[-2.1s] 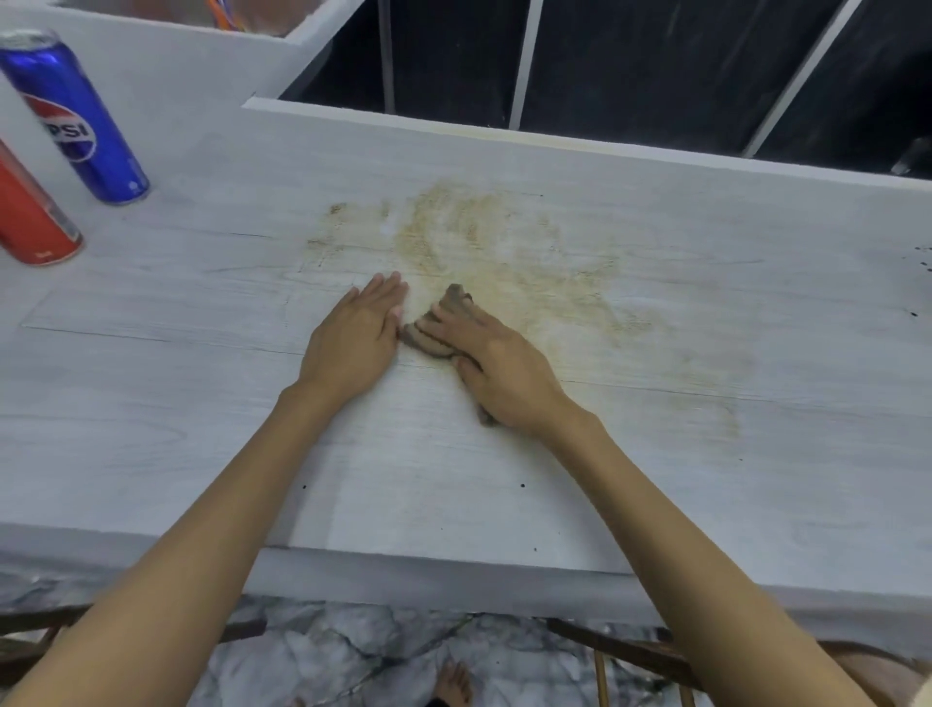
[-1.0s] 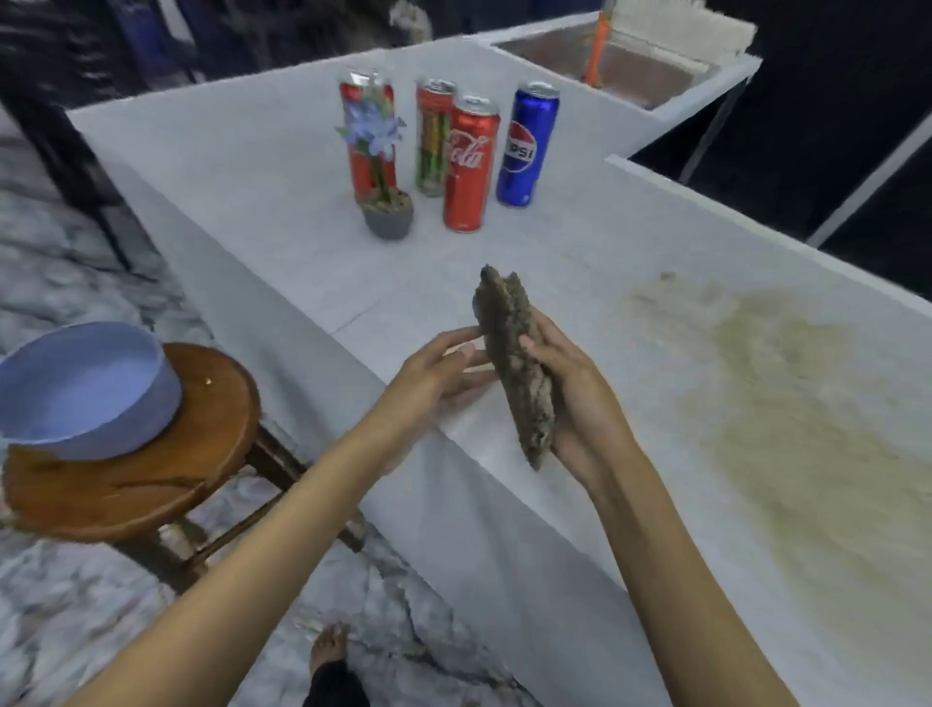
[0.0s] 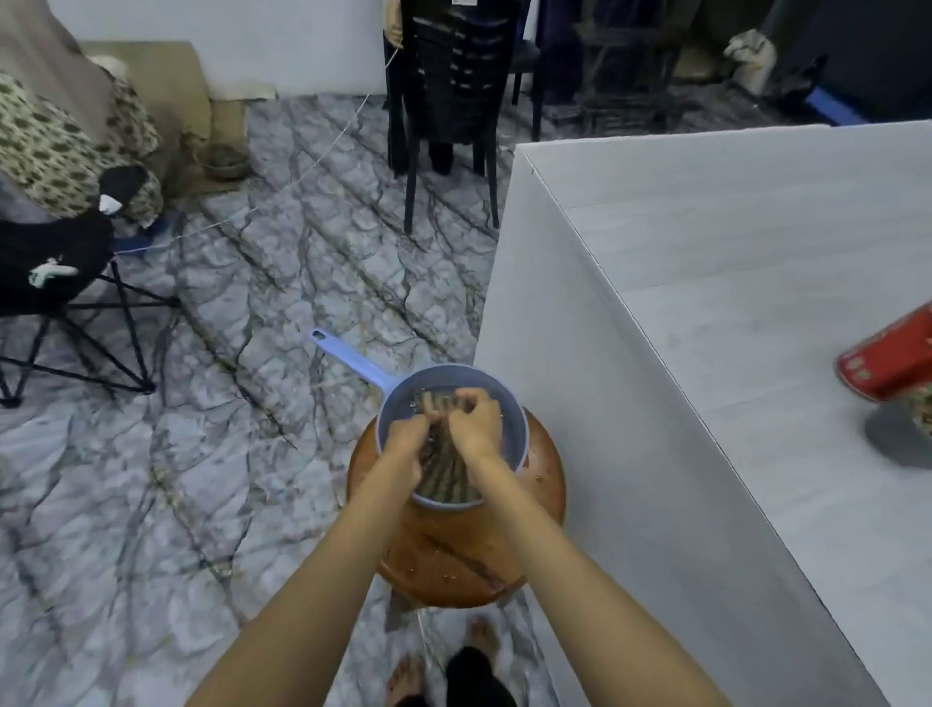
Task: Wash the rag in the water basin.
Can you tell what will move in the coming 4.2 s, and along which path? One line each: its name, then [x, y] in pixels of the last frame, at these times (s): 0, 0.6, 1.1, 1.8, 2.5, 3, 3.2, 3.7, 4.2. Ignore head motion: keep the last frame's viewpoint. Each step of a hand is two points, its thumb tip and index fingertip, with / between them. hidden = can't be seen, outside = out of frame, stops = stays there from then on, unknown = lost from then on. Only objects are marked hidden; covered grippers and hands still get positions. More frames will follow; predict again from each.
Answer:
brown patterned rag: [444, 455] [447, 456] [461, 459] [462, 451] [457, 444] [476, 421] [459, 409] [441, 407] [451, 422]
left hand: [437, 418]/[449, 423] [443, 407]/[424, 438] [457, 429]/[474, 395] [450, 465]/[463, 418] [451, 466]/[447, 421] [443, 406]/[461, 370] [422, 415]/[451, 372] [455, 422]/[454, 421] [454, 456]/[451, 423]
right hand: [455, 409]/[454, 397] [455, 406]/[455, 427] [481, 428]/[473, 423] [475, 423]/[466, 397] [449, 444]/[474, 433] [457, 410]/[446, 438] [459, 445]/[475, 434] [465, 391]/[459, 385] [475, 396]/[454, 372]

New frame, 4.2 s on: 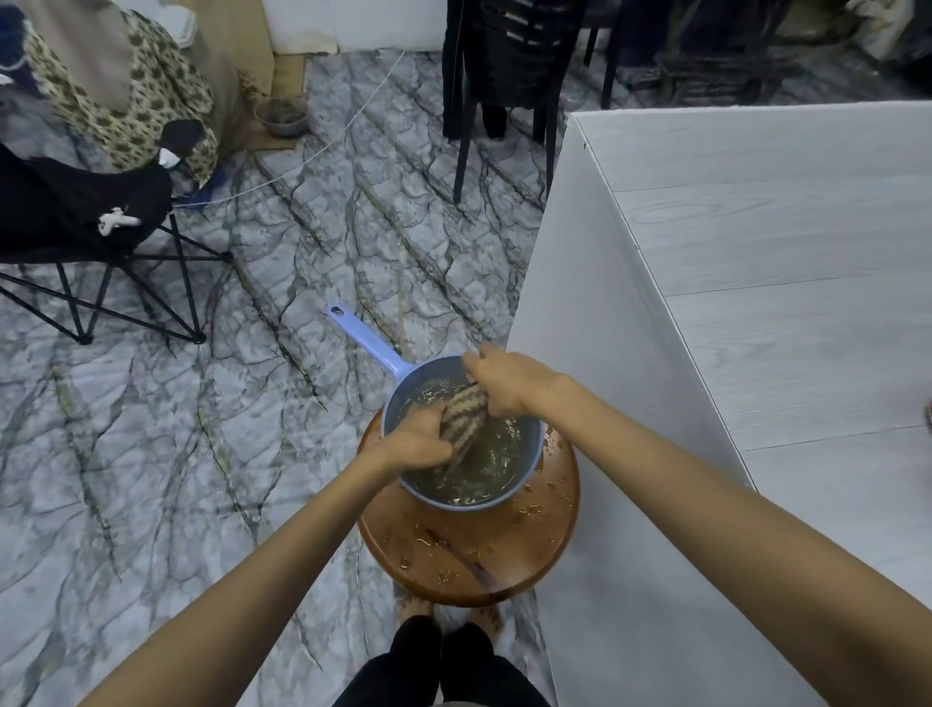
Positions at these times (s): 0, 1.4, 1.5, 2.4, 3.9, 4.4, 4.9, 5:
brown patterned rag: [463, 417] [471, 423] [472, 423] [464, 410] [459, 415] [464, 456] [461, 434] [463, 434]
left hand: [462, 454]/[464, 417] [441, 429]/[454, 385] [442, 420]/[461, 379] [454, 433]/[456, 392] [451, 446]/[433, 406] [453, 464]/[444, 403] [444, 453]/[438, 422] [443, 446]/[439, 403]
right hand: [491, 393]/[472, 363] [469, 455]/[470, 413] [468, 443]/[470, 412] [480, 447]/[484, 425] [481, 430]/[462, 373] [476, 454]/[461, 402] [475, 437]/[479, 433] [474, 431]/[479, 428]

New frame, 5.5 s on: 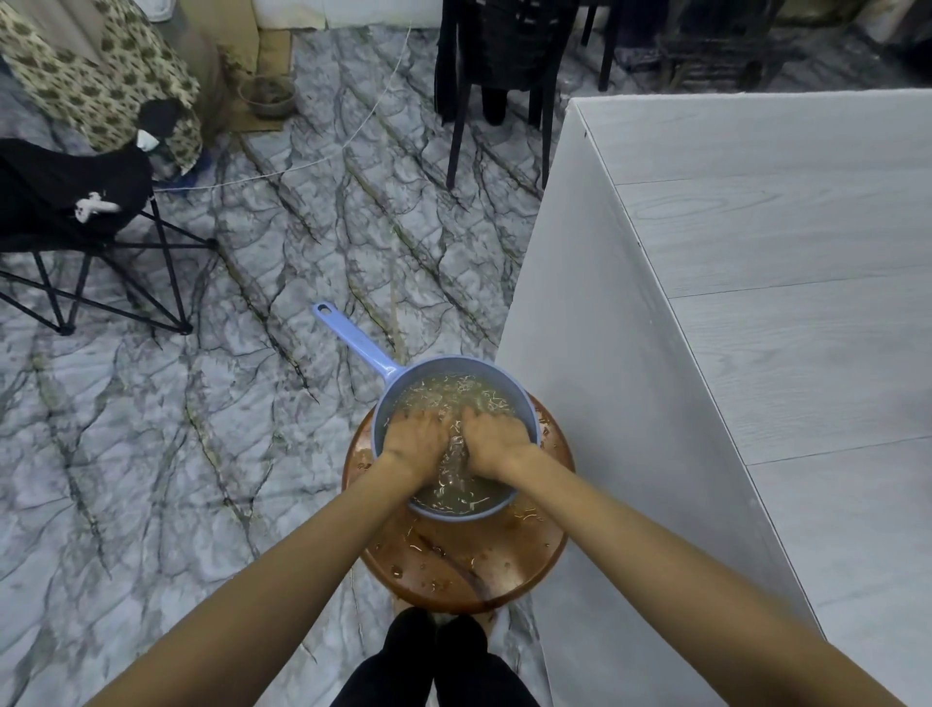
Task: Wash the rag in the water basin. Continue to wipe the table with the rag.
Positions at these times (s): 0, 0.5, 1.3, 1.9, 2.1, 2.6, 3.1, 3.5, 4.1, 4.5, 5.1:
brown patterned rag: [454, 452] [469, 419] [456, 408] [435, 424] [442, 431] [481, 379] [870, 520] outside outside outside outside
left hand: [432, 444]/[443, 406] [444, 428]/[443, 394] [481, 432]/[465, 434] [481, 431]/[442, 442] [488, 429]/[481, 441] [484, 400]/[485, 396] [836, 501]/[859, 521] outside outside outside outside
right hand: [469, 456]/[465, 405] [455, 434]/[463, 439] [480, 396]/[476, 391] [452, 380]/[451, 380] [473, 381]/[459, 377] [490, 369]/[484, 339] [911, 524]/[911, 488] outside outside outside outside

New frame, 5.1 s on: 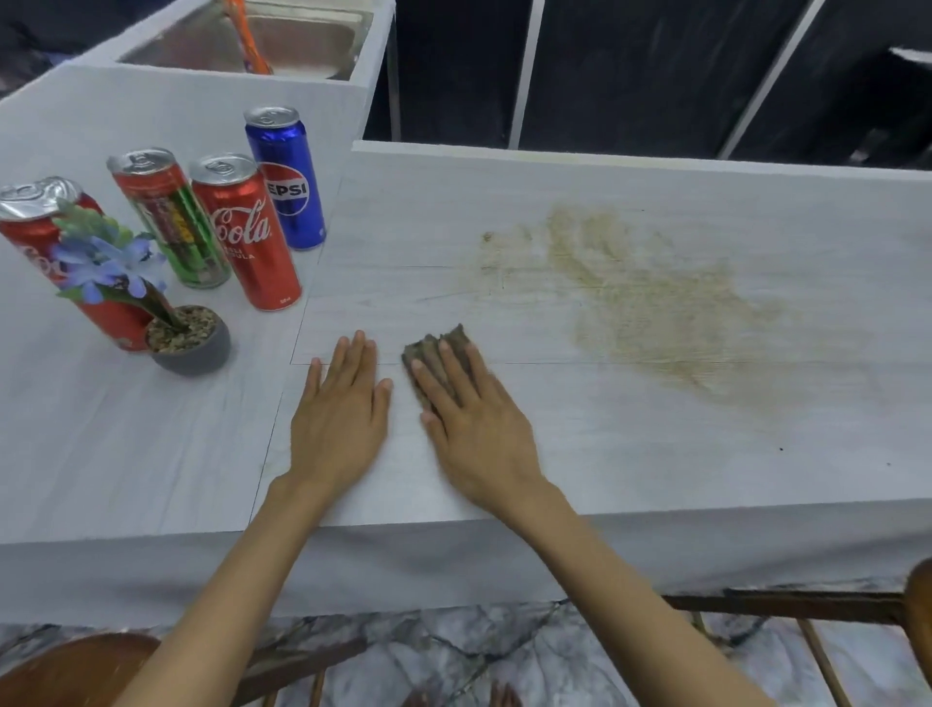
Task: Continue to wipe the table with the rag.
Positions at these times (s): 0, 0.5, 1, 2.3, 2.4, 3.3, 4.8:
brown patterned rag: [446, 379] [560, 382] [674, 362] [769, 348] [768, 307] [626, 321] [665, 227]
left hand: [381, 374]/[362, 331] [520, 372]/[515, 330] [611, 355]/[598, 317] [589, 332]/[572, 295] [571, 322]/[556, 287] [562, 315]/[548, 280] [653, 262]/[629, 237]
right hand: [427, 405]/[420, 353] [548, 394]/[542, 353] [663, 370]/[656, 328] [774, 353]/[742, 314] [763, 305]/[750, 274] [627, 328]/[609, 288] [667, 230]/[650, 200]

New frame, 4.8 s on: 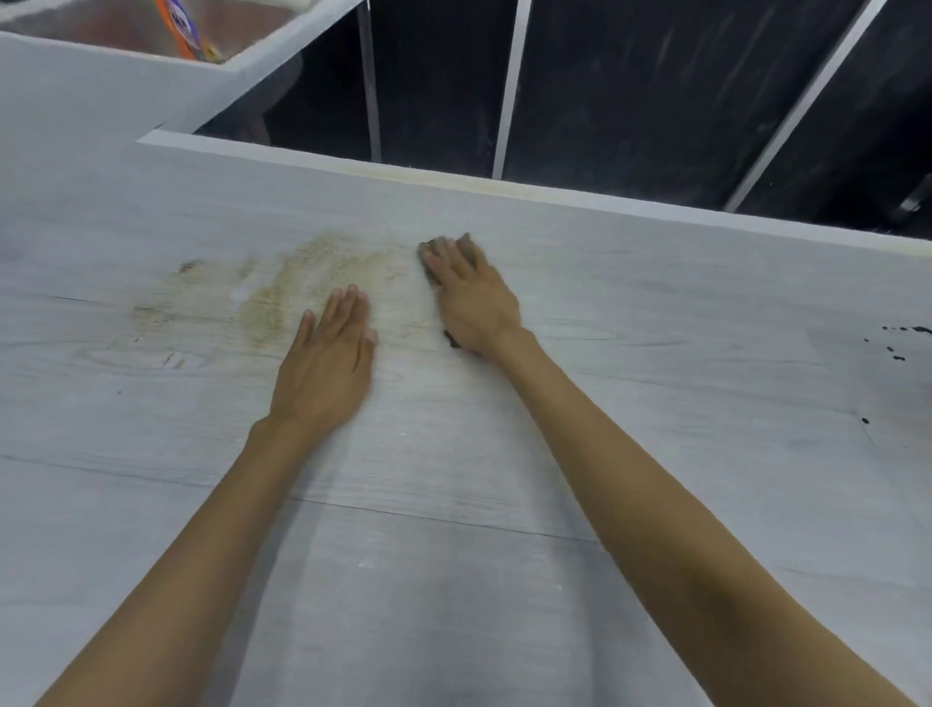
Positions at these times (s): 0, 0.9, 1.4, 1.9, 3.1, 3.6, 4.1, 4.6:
brown patterned rag: [451, 277] [483, 289] [403, 340] [313, 376] [345, 308] [337, 286] [290, 285] [237, 285]
left hand: [369, 328]/[360, 288] [364, 315]/[352, 275] [204, 362]/[203, 311] [198, 362]/[201, 309] [117, 330]/[128, 287] [105, 318]/[103, 281] stops
right hand: [447, 283]/[436, 239] [481, 288]/[455, 253] [407, 340]/[379, 300] [313, 388]/[289, 335] [329, 307]/[330, 268] [328, 287]/[321, 250] [284, 290]/[260, 257] [240, 294]/[206, 263]

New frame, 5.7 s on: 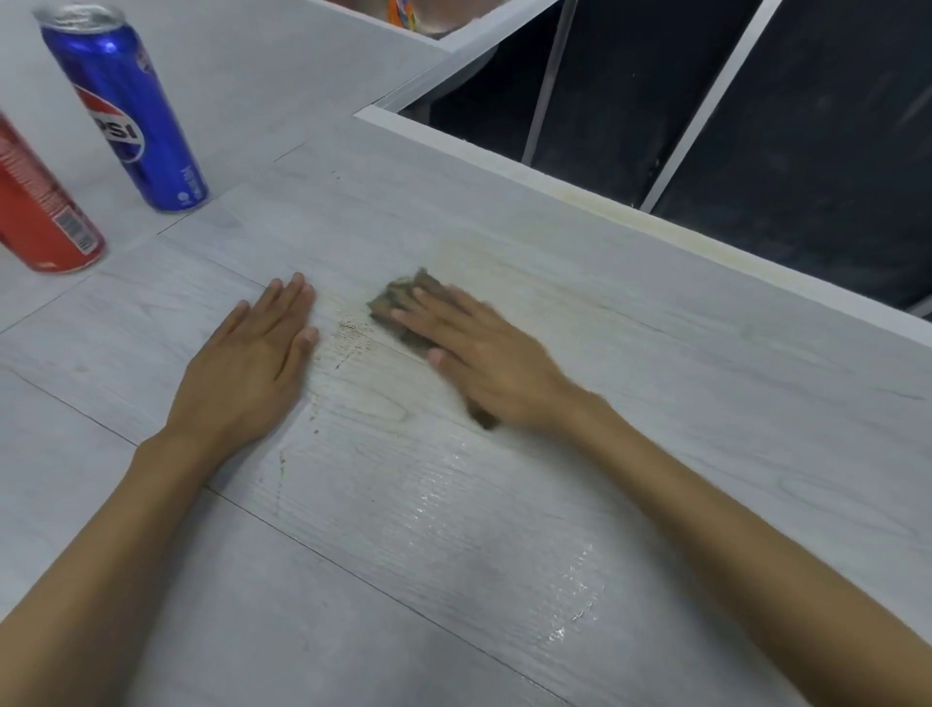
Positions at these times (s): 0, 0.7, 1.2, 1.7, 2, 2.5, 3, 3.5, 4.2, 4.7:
brown patterned rag: [425, 329] [463, 280] [375, 325] [351, 299] [441, 237] [425, 254] [451, 226] [420, 317] [261, 360] [322, 362]
left hand: [310, 330]/[309, 279] [308, 329]/[301, 280] [299, 330]/[296, 279] [299, 329]/[295, 279] [300, 330]/[295, 279] [304, 328]/[299, 277] [302, 326]/[301, 275] [32, 391]/[120, 317] outside/[99, 320] [36, 385]/[98, 315]
right hand: [430, 339]/[400, 298] [465, 285]/[443, 241] [369, 340]/[341, 291] [366, 320]/[322, 257] [433, 237]/[420, 195] [412, 256]/[398, 218] [440, 225]/[434, 190] [405, 318]/[402, 269] [241, 363]/[263, 308] [295, 366]/[323, 303]

